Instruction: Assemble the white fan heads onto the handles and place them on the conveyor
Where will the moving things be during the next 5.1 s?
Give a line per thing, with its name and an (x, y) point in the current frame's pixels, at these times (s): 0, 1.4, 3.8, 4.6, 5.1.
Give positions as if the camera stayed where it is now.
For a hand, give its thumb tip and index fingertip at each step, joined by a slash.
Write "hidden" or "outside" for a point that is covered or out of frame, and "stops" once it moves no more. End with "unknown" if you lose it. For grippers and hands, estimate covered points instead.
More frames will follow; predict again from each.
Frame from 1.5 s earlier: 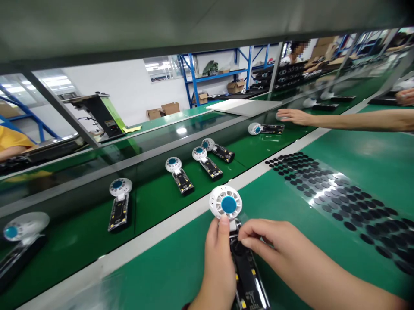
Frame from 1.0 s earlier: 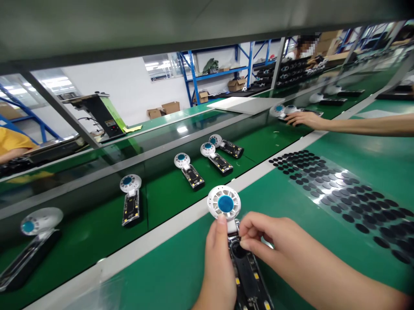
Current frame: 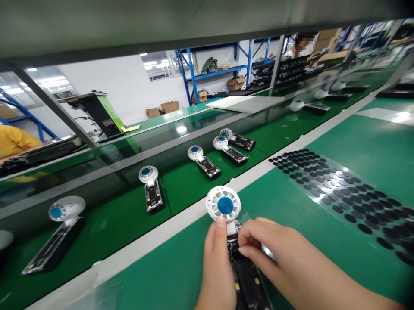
handheld fan with white head: (235, 250) (223, 198) (282, 108) stops
handheld fan with white head: (204, 163) (204, 163) (246, 219) (247, 219) (244, 211)
left hand: (224, 214)/(237, 222) (225, 203)/(204, 189) (231, 209)/(234, 203) (234, 207)/(234, 203) unknown
right hand: (245, 243)/(245, 255) (252, 167)/(247, 156) (270, 240)/(269, 246) (255, 212)/(248, 220) (260, 221)/(243, 219)

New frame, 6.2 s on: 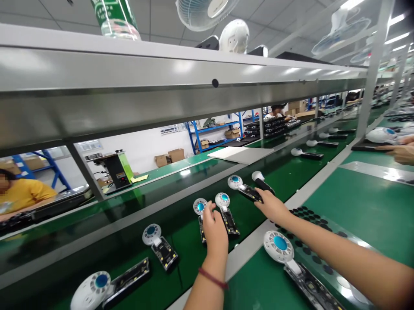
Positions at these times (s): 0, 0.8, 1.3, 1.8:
handheld fan with white head: (226, 214) (235, 220) stops
handheld fan with white head: (245, 189) outside outside outside
left hand: (219, 208)/(214, 203) (225, 294)/(230, 282) unknown

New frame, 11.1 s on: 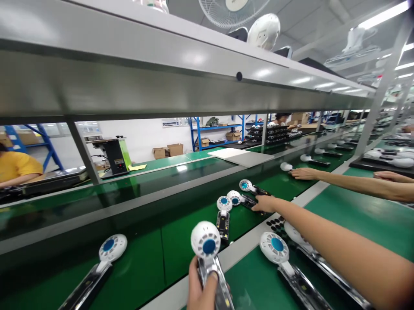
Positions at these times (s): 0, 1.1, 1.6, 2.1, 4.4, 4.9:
handheld fan with white head: (212, 269) (190, 225) stops
handheld fan with white head: (243, 201) outside outside outside (174, 227) (174, 227)
handheld fan with white head: (96, 276) (96, 276) (96, 276) (96, 276) (202, 220) (213, 220)
left hand: (214, 262)/(197, 251) (236, 300)/(237, 298) (237, 298)/(231, 286) (237, 302)/(232, 287) (207, 236)/(202, 233) (218, 214)/(215, 213)

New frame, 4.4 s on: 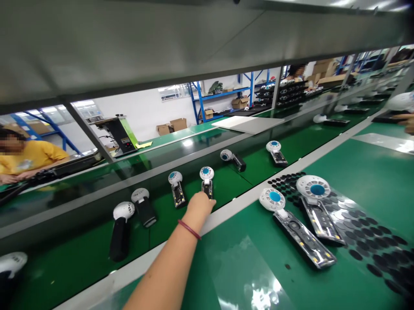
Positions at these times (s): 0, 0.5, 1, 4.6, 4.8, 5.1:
handheld fan with white head: (207, 183) (216, 183) (250, 246) (232, 169) stops
handheld fan with white head: (120, 231) (120, 231) (120, 231) (247, 218) (243, 238) (241, 248)
left hand: (212, 196)/(208, 194) (222, 177)/(218, 177) (250, 253)/(234, 236) (229, 214)/(252, 217) (227, 232)/(250, 238) (234, 243)/(240, 232)

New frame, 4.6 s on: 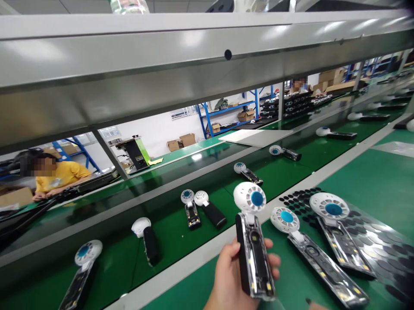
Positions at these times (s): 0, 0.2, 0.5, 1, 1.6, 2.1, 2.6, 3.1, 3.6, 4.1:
handheld fan with white head: (254, 241) (252, 263) (252, 274) (255, 276) (253, 276) (247, 270) (216, 204) (212, 202) stops
handheld fan with white head: (210, 208) (210, 208) (210, 208) (210, 208) (210, 208) (210, 208) (242, 186) (269, 234) outside outside
left hand: (238, 236)/(262, 239) (237, 255)/(262, 263) (246, 268)/(252, 255) (247, 273)/(252, 254) (243, 271)/(249, 257) (247, 266)/(245, 253) (217, 198)/(215, 196) (241, 196)/(261, 202) (249, 259)/(259, 264) (250, 259)/(255, 259)

